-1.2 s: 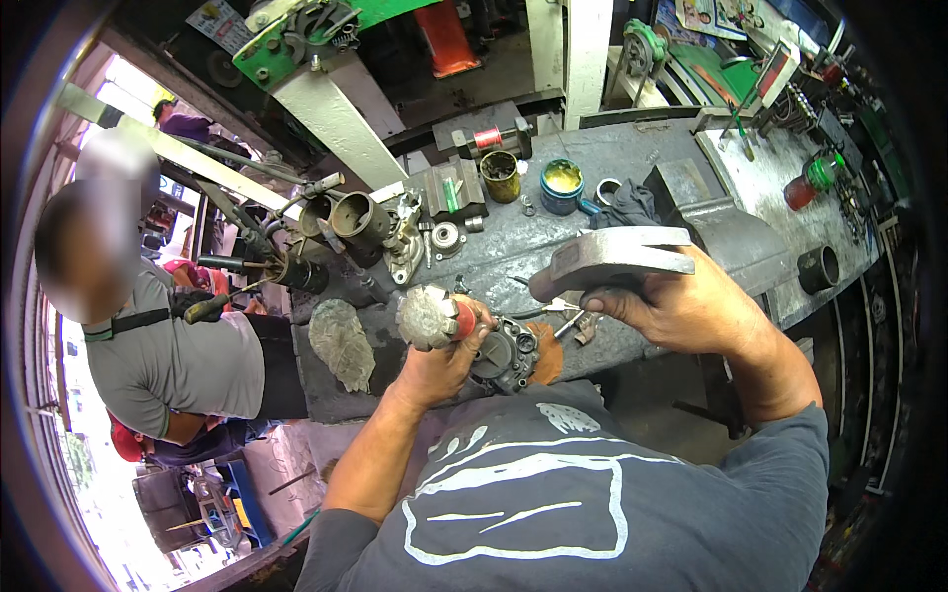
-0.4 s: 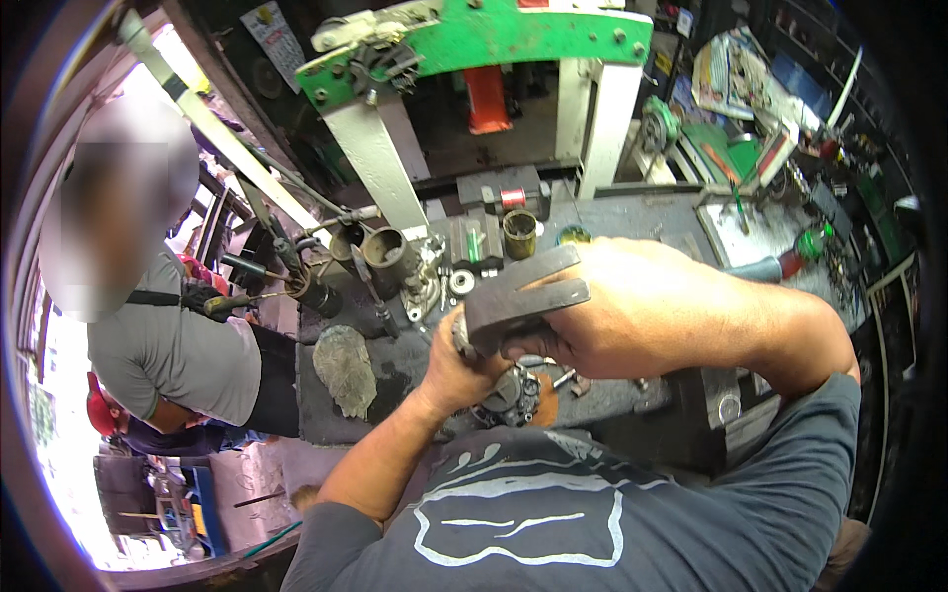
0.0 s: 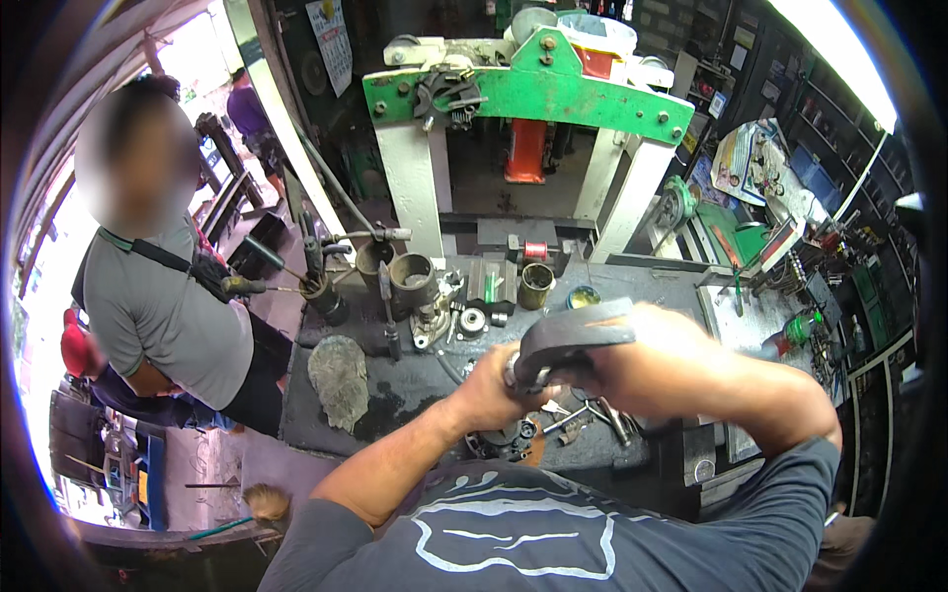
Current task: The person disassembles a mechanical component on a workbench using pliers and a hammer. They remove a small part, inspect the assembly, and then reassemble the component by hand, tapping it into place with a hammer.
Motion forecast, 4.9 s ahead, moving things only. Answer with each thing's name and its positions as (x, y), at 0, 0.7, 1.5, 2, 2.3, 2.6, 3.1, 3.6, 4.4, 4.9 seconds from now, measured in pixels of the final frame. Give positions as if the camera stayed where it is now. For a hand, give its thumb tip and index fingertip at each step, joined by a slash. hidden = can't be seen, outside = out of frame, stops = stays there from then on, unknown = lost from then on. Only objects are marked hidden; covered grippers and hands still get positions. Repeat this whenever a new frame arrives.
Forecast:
claw hammer with blue handle: (575, 348) (587, 349) (668, 395) (653, 391) (670, 375) (612, 398) (650, 384) (639, 381) (651, 401) (657, 413)
red-handled impact screwdriver: (517, 377) (516, 375) (496, 405) (510, 414) (523, 418) (531, 416) (576, 410) (580, 411) (588, 413) (538, 425)
left hand: (556, 395)/(557, 365) (552, 411)/(559, 384) (517, 429)/(520, 421) (528, 444)/(528, 420) (560, 437)/(544, 391) (567, 439)/(563, 404) (581, 442)/(585, 413) (576, 452)/(582, 431) (589, 451)/(597, 413) (527, 451)/(536, 425)
right hand: (600, 332)/(585, 309) (600, 387)/(579, 360) (638, 416)/(638, 396) (626, 414)/(623, 390) (627, 416)/(627, 378) (601, 442)/(586, 408) (629, 415)/(618, 396) (658, 392)/(638, 375) (657, 399)/(622, 358) (634, 435)/(635, 417)

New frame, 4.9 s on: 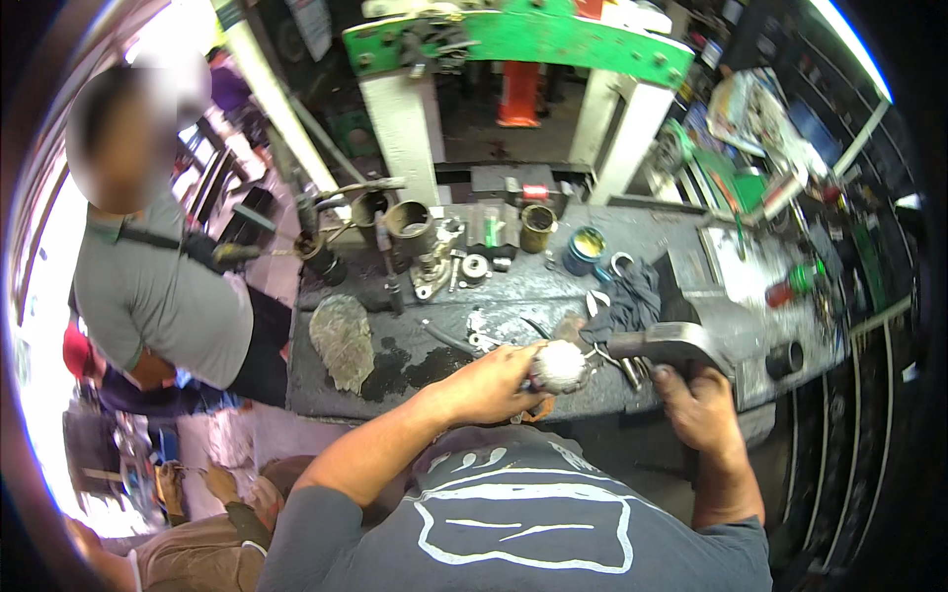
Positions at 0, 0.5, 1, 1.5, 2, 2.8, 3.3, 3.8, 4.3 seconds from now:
claw hammer with blue handle: (674, 352) (610, 352) (615, 345) (623, 350) stops
red-handled impact screwdriver: (551, 370) (486, 340) (369, 379) (533, 294) (541, 302) stops
metal alternator: (533, 386) (533, 386) (533, 386) (533, 386) (533, 386) (535, 410) (547, 414) (537, 406) (537, 412)
left hand: (541, 397)/(549, 370) (525, 376)/(525, 359) (436, 396)/(423, 381) (511, 306)/(507, 294) (532, 345)/(559, 299) (484, 383)/(461, 345) (519, 368)/(508, 352) (518, 357)/(502, 350) (526, 372)/(511, 353)
right hand: (653, 376)/(651, 357) (600, 370)/(611, 338) (598, 337)/(602, 313) (593, 401)/(609, 373) (600, 492)/(616, 477) (533, 409)/(538, 408) (573, 410)/(569, 420) (567, 430)/(536, 433) (577, 419)/(549, 418)

